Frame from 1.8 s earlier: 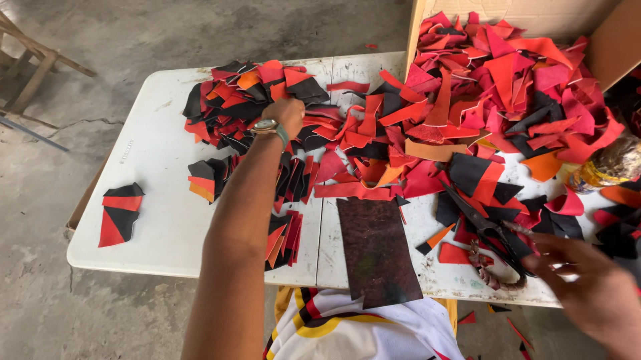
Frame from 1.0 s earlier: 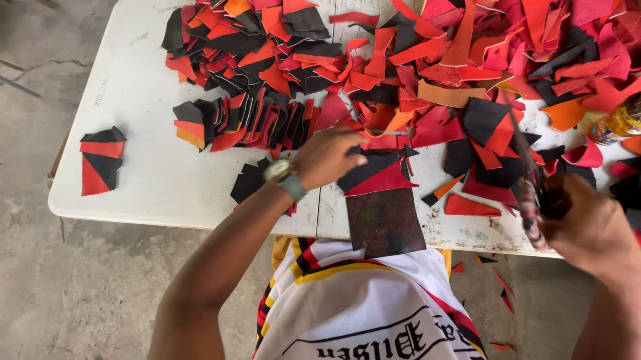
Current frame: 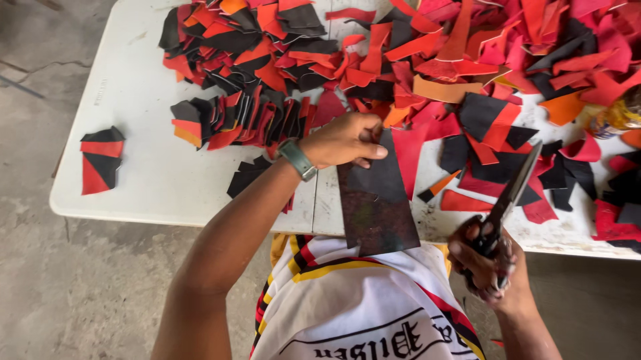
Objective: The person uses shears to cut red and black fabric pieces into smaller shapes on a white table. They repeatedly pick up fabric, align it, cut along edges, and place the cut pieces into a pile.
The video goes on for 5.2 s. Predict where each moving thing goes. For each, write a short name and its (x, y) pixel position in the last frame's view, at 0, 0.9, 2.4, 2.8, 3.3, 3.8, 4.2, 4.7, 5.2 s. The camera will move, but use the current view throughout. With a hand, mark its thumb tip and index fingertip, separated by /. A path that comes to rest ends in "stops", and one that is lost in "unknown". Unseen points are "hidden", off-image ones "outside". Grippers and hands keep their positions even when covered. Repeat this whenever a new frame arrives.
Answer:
large shears with wrapped handles: (496, 220) (576, 181) (505, 171) (496, 174) (523, 192) (527, 190) (505, 246) (436, 251) (448, 254)
red and black joined fabric patch: (386, 165) (461, 116) (429, 149) (395, 179) (369, 184) (368, 188) (362, 190) (354, 190) (361, 188)
left hand: (386, 153)/(382, 145) (442, 139)/(440, 126) (413, 160)/(420, 160) (393, 163)/(370, 157) (370, 179)/(373, 166) (367, 182)/(366, 167) (362, 182)/(363, 166) (356, 184)/(358, 168) (363, 183)/(365, 168)
right hand: (452, 243)/(468, 240) (504, 190)/(514, 203) (444, 185)/(466, 185) (461, 185)/(455, 189) (481, 198)/(477, 204) (480, 196)/(474, 202) (466, 252)/(465, 263) (412, 263)/(428, 271) (422, 264)/(431, 272)

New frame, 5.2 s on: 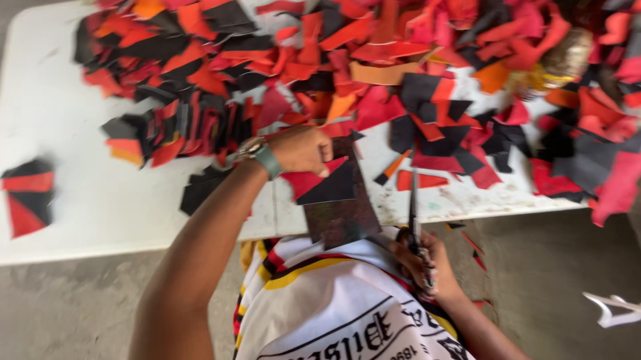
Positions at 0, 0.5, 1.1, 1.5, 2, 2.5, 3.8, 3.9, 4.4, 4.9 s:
large shears with wrapped handles: (415, 232) (414, 212) (411, 217) (408, 220) (408, 220) (412, 221) (410, 223) (410, 223) (413, 220) (415, 220)
red and black joined fabric patch: (322, 182) (334, 153) (346, 164) (346, 166) (349, 172) (355, 174) (358, 180) (357, 180) (362, 188) (367, 203)
left hand: (324, 176)/(324, 161) (329, 152)/(336, 139) (343, 164)/(364, 143) (341, 166)/(363, 146) (344, 171)/(368, 151) (351, 173)/(375, 151) (354, 179)/(377, 160) (353, 179)/(377, 160) (360, 187)/(386, 172) (370, 202)/(394, 185)
right hand: (392, 246)/(402, 252) (404, 234)/(404, 236) (397, 237)/(401, 234) (393, 239)/(398, 238) (395, 238)/(397, 236) (396, 231)/(400, 241) (394, 240)/(398, 241) (394, 242)/(399, 241) (395, 231)/(399, 244) (401, 239)/(402, 241)

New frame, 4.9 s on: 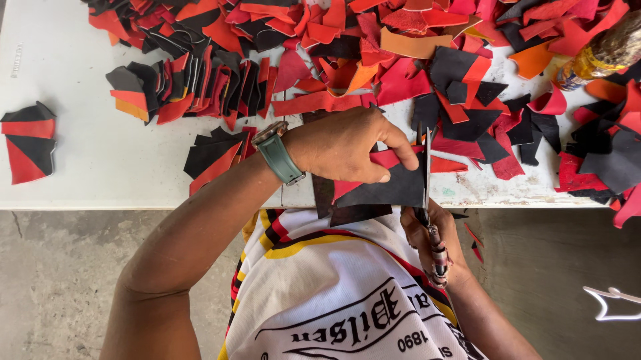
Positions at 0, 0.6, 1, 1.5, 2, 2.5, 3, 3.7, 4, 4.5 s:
large shears with wrapped handles: (426, 205) (422, 217) (418, 216) (499, 175) (526, 178) (414, 205) (503, 133) (487, 142) (491, 133) (491, 133)
red and black joined fabric patch: (382, 182) (360, 164) (357, 162) (338, 161) (337, 159) (349, 157) (335, 155) stops
left hand: (385, 181)/(412, 166) (365, 160)/(391, 150) (362, 160)/(389, 150) (344, 161)/(363, 142) (352, 160)/(360, 145) (365, 150)/(357, 138) (345, 144)/(342, 129) (345, 149)/(342, 131) (341, 148)/(337, 130) (341, 174)/(349, 159)
right hand: (409, 223)/(409, 225) (415, 245)/(404, 228) (407, 245)/(399, 222) (483, 203)/(483, 193) (491, 186)/(506, 192) (406, 225)/(410, 223) (491, 167)/(513, 165) (458, 183)/(475, 159) (346, 213)/(350, 172) (440, 181)/(465, 141)

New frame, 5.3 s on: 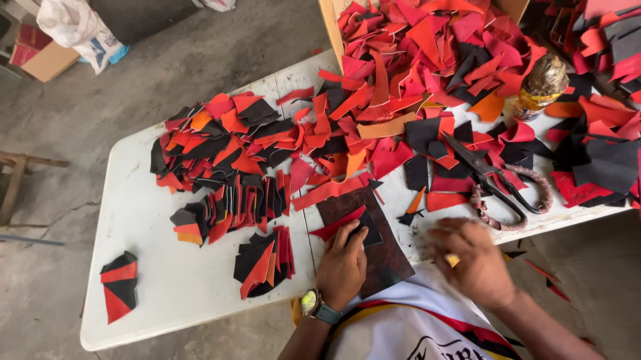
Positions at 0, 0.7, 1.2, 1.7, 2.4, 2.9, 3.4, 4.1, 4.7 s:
small orange and black strip: (415, 202) (415, 202) (415, 202) (418, 199) (397, 191) hidden hidden hidden hidden
red wedge-shaped fabric scrap: (445, 201) (445, 201) (445, 201) (445, 201) (445, 201) (445, 201) (431, 213) (412, 130) (412, 130)
small black fabric scrap: hidden hidden (461, 134) (461, 133) (485, 133) hidden hidden hidden hidden
left hand: (361, 247)/(364, 229) (374, 260)/(373, 254) (377, 266)/(372, 262) (430, 221)/(418, 195) (397, 187)/(399, 188) outside/(524, 335) (501, 356)/(507, 328) (451, 330)/(454, 303) (423, 282)/(421, 266)
right hand: (434, 249)/(434, 233) (430, 250)/(422, 232) (461, 235)/(469, 212) (452, 170)/(459, 138) (482, 142)/(478, 146) (480, 217)/(478, 202) (446, 223)/(441, 206) (459, 190)/(460, 163) (404, 214)/(399, 203)

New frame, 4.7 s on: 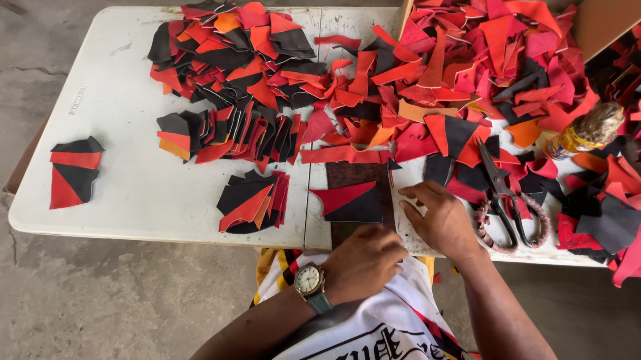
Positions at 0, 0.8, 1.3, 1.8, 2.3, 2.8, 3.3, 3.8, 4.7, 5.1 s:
tan fabric strip: (428, 110) (462, 79) (455, 83) stops
star-shaped red fabric scrap: hidden (367, 131) (367, 131) (355, 131) (385, 105) (464, 87) (443, 124) (424, 121) (428, 168) (430, 170)
left hand: (400, 272)/(403, 257) (377, 266)/(379, 236) (368, 269)/(371, 243) (367, 272)/(369, 239) (372, 263)/(376, 229) (373, 257)/(375, 227) (418, 139)/(408, 115) (398, 132)/(397, 129) (364, 162)/(361, 158) (359, 169)/(356, 163)
right hand: (405, 204)/(404, 192) (466, 90)/(472, 90) (367, 153)/(349, 138) (360, 157)/(339, 148) (389, 91)/(397, 83) (481, 65)/(494, 57) (453, 101)/(463, 96) (448, 119)/(453, 106) (425, 164)/(427, 145) (430, 156)/(437, 147)

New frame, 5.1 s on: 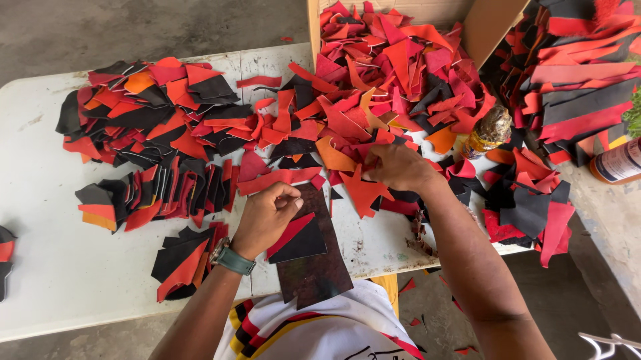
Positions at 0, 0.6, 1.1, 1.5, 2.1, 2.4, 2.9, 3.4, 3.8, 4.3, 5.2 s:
long tapered red fabric scrap: hidden hidden hidden hidden hidden hidden hidden (451, 78) (356, 215) (337, 230) (339, 231)
left hand: (300, 201)/(298, 194) (288, 209)/(284, 200) (297, 210)/(292, 202) (293, 217)/(287, 209) (287, 216)/(281, 208) (278, 220)/(275, 211) (277, 221)/(274, 215) (284, 222)/(280, 215) (317, 252)/(319, 232) (318, 252)/(321, 222) (306, 231)/(322, 210)
right hand: (368, 173)/(374, 163) (400, 78)/(418, 53) (412, 115)/(409, 106) (428, 140)/(424, 125) (456, 117)/(471, 98) (475, 124)/(487, 103) (473, 121)/(485, 109) (451, 70)/(461, 67) (365, 202)/(361, 191) (341, 213)/(343, 202) (354, 224)/(360, 199)

